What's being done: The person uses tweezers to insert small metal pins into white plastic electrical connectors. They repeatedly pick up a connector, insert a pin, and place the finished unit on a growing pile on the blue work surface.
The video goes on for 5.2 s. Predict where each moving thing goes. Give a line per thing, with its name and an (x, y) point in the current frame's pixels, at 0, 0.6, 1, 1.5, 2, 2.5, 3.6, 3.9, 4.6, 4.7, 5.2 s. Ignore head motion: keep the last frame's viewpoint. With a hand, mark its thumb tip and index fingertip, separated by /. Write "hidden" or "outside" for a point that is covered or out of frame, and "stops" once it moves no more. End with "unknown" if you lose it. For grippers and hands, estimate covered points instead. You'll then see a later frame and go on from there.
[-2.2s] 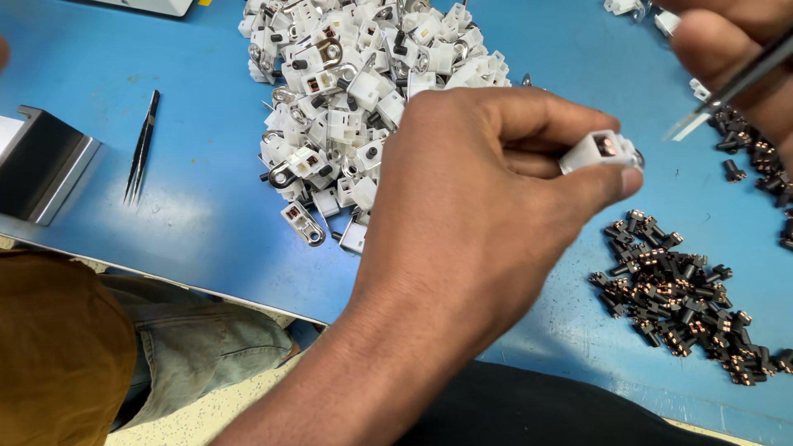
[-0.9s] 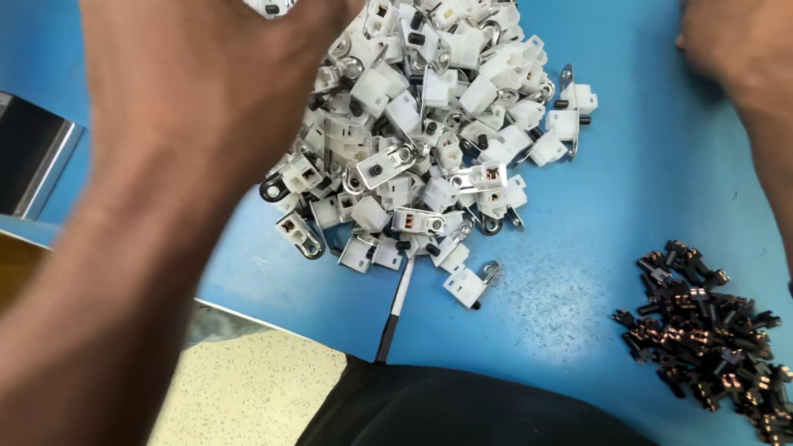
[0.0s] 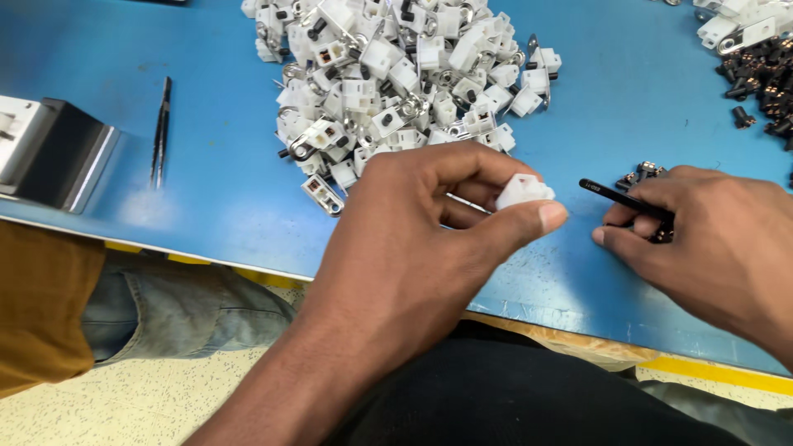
black tweezers: (626, 201) (585, 198) (724, 378) (560, 381) (732, 152) hidden (644, 151) (614, 155) (671, 165) (677, 163) (602, 184)
white plastic connector: (524, 192) (442, 244) (415, 413) outside (571, 226) hidden hidden hidden hidden hidden hidden
white plastic connector: hidden hidden hidden hidden hidden outside (531, 246) (532, 245) (538, 244) (536, 241) (522, 268)
black pin with copper contacts: hidden (463, 223) (417, 409) outside hidden hidden hidden hidden hidden hidden hidden
black pin with copper contacts: hidden hidden hidden hidden hidden hidden hidden (578, 189) (557, 215) (558, 214) (553, 222)
left hand: (552, 218)/(531, 203) (480, 272)/(469, 244) outside/(443, 408) outside (601, 255)/(564, 241) (326, 28)/(302, 44) (556, 285)/(538, 249) (556, 284)/(545, 249) (568, 276)/(542, 241) (570, 272)/(543, 241) (566, 296)/(542, 264)
right hand: (606, 237)/(627, 227) (457, 208)/(489, 219) (642, 297)/(599, 280) (640, 400)/(525, 322) outside/(788, 46) (635, 6)/outside (628, 193)/(640, 176) (581, 197)/(593, 182) (601, 184)/(563, 192) (601, 200)/(569, 206) (577, 229)/(572, 204)

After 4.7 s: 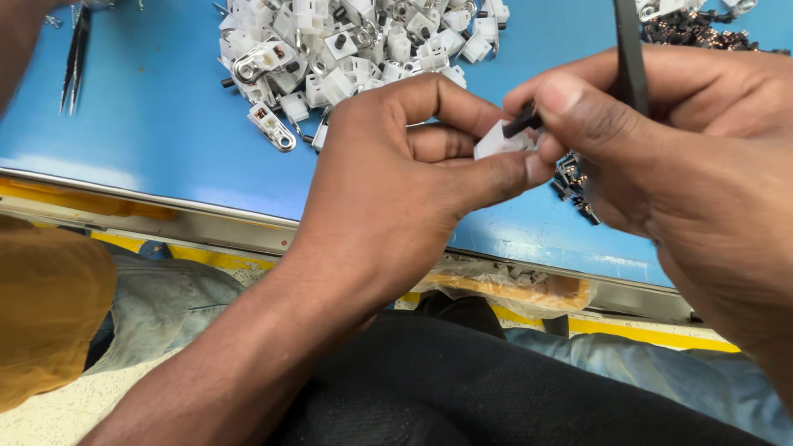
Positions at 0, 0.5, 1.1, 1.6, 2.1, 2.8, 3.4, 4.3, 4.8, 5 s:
black tweezers: (631, 56) (561, 94) (572, 59) hidden hidden (582, 186) (586, 113) (547, 93) (619, 15) outside
white plastic connector: (504, 141) (489, 175) (511, 136) (387, 55) hidden hidden hidden hidden hidden hidden
white plastic connector: hidden hidden hidden hidden hidden (453, 190) (467, 195) (480, 156) (235, 65) (187, 47)
black pin with copper contacts: hidden hidden hidden hidden hidden (549, 196) (537, 184) (505, 150) hidden hidden
left hand: (537, 165)/(510, 146) (531, 195)/(507, 173) (547, 163)/(515, 145) (408, 75)/(388, 50) unknown
right hand: (564, 96)/(531, 117) (539, 138)/(532, 123) outside outside/(633, 13) (618, 6)/(612, 30) (555, 210)/(581, 194) (520, 188)/(536, 194) outside (664, 1)/(659, 3) (614, 6)/outside

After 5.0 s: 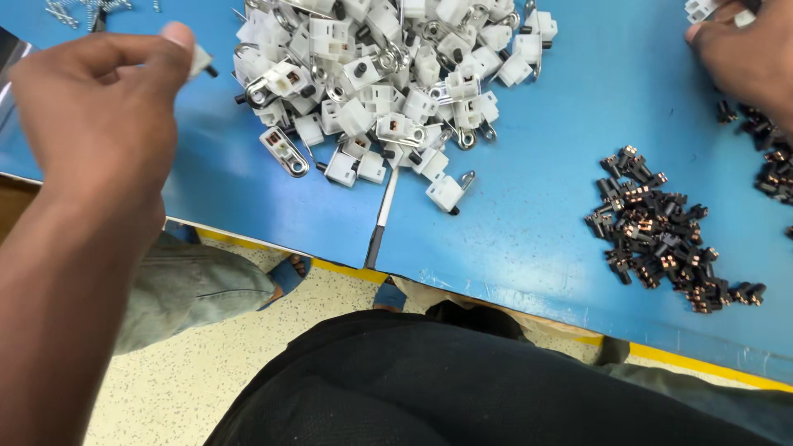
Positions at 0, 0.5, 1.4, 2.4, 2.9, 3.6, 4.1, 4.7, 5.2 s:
black tweezers: (723, 29) outside (656, 248) (634, 204) (702, 281) (674, 122) (664, 63) (626, 223) (714, 211)
white plastic connector: hidden outside (495, 253) (517, 248) (565, 250) (145, 76) (219, 86) stops
white plastic connector: hidden hidden hidden hidden hidden hidden (563, 125) (513, 266) (550, 242)
black pin with copper contacts: hidden hidden (610, 250) (603, 263) (595, 277) hidden hidden hidden hidden
left hand: (194, 43)/(184, 60) (304, 81)/(274, 26) (520, 309)/(501, 272) (570, 314)/(553, 275) (611, 324)/(579, 276) (197, 91)/(131, 30) (417, 193)/(405, 139) (524, 291)/(506, 257) (570, 268)/(548, 238)
right hand: (690, 14)/(710, 5) outside/(672, 9) (617, 276)/(645, 272) (615, 267)/(597, 240) unknown

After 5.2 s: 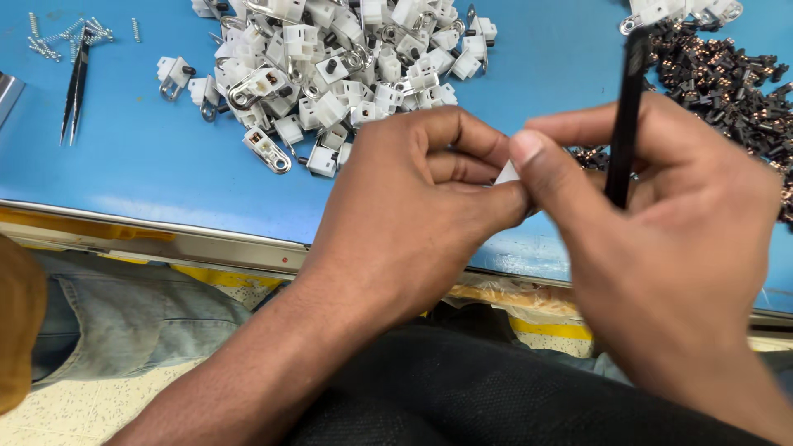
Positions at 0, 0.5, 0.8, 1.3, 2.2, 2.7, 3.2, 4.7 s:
black tweezers: (627, 118) (665, 127) (623, 113) (629, 68) (549, 109) (505, 131) (543, 198) (593, 155)
white plastic connector: (508, 175) (518, 182) (542, 189) (395, 153) (169, 17) stops
white plastic connector: hidden hidden hidden hidden (526, 3) (462, 141) (470, 205) (494, 157)
black pin with copper contacts: hidden (525, 176) (552, 183) hidden hidden hidden hidden hidden
left hand: (528, 193)/(509, 180) (538, 203)/(512, 179) (563, 209)/(538, 189) (401, 161)/(399, 140) (424, 83)/outside (460, 167)/(457, 117) (483, 219)/(472, 212) (507, 172)/(496, 167)
right hand: (542, 139)/(548, 135) (680, 80)/(625, 81) (701, 15)/(617, 27) (673, 24)/(632, 34) outside (481, 173)/(501, 132) (499, 222)/(514, 217) (532, 178)/(541, 147)

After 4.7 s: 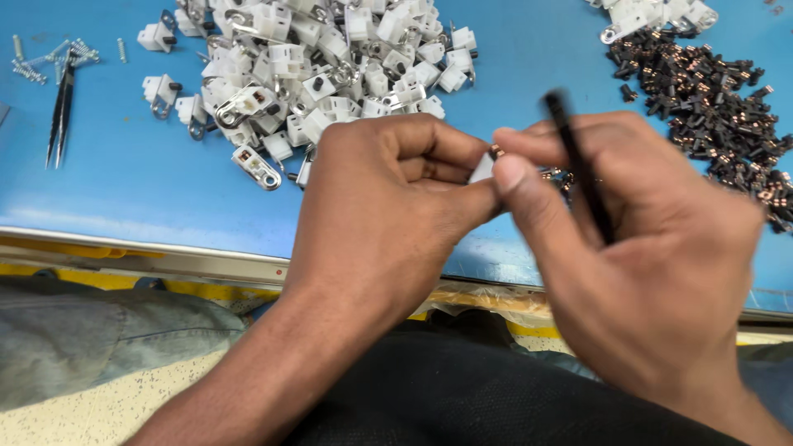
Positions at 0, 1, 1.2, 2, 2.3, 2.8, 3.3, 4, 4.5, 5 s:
black tweezers: (579, 167) (589, 54) outside (714, 98) (722, 137) (735, 201) (711, 241) (614, 89) (597, 106) (628, 108)
white plastic connector: (483, 170) (489, 187) (271, 133) (249, 80) hidden hidden hidden hidden hidden hidden
white plastic connector: hidden hidden hidden (602, 49) (608, 19) (414, 223) (537, 214) (478, 175) (458, 171) (534, 191)
black pin with copper contacts: hidden hidden hidden hidden hidden hidden (671, 249) (498, 160) (458, 165) (540, 184)
left hand: (496, 185)/(485, 179) (501, 213)/(481, 200) (293, 143)/(281, 129) (267, 95)/(219, 66) (448, 81)/(430, 36) (430, 228)/(420, 211) (557, 236)/(528, 214) (504, 202)/(486, 184) (480, 193)/(470, 174) (574, 221)/(543, 204)
right hand: (521, 191)/(529, 160) (526, 36)/(518, 39) (649, 34)/(650, 22) (583, 41)/(613, 32) (588, 10)/(612, 2) (682, 216)/(680, 214) (666, 270)/(686, 254) (536, 141)/(518, 150) (567, 71)/(536, 86) (687, 16)/(575, 54)

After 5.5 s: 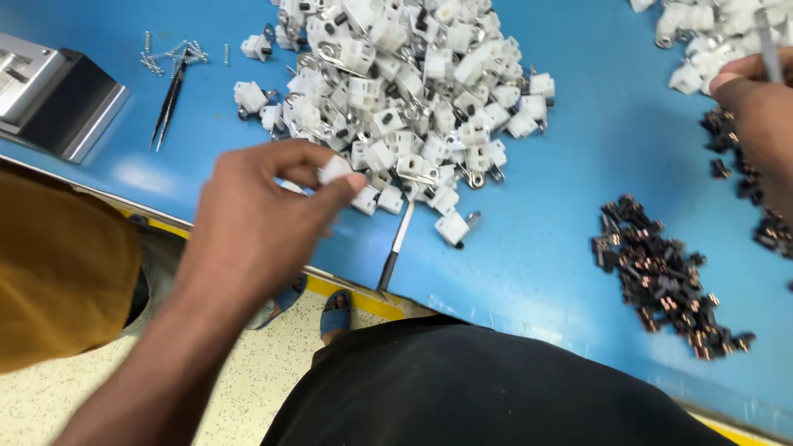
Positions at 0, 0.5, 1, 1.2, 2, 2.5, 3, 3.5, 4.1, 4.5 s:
black tweezers: (768, 50) (695, 62) (628, 150) (549, 255) (785, 334) (757, 296) (691, 207) (702, 243) (645, 171) (640, 108)
white plastic connector: hidden (685, 82) (550, 169) (484, 245) (575, 274) (577, 269) (559, 254) (532, 244) (540, 224) (484, 188)
black pin with copper contacts: hidden hidden hidden hidden (745, 340) (763, 280) (605, 238) (554, 241) (565, 221) hidden
left hand: (353, 191)/(331, 181) (302, 123)/(284, 112) (350, 165)/(332, 132) (480, 257)/(467, 236) (593, 317)/(588, 272) (605, 308)/(608, 267) (590, 282)/(598, 251) (552, 282)/(542, 237) (575, 259)/(555, 234) (508, 199)/(500, 189)
right hand: (712, 76)/(725, 69) (657, 66)/(695, 42) (548, 198)/(564, 166) (508, 301)/(530, 227) (728, 354)/(737, 336) (792, 284)/(753, 257) (642, 220)/(612, 237) (730, 184)/(681, 175) (716, 87)/(628, 75) (676, 55)/(660, 59)

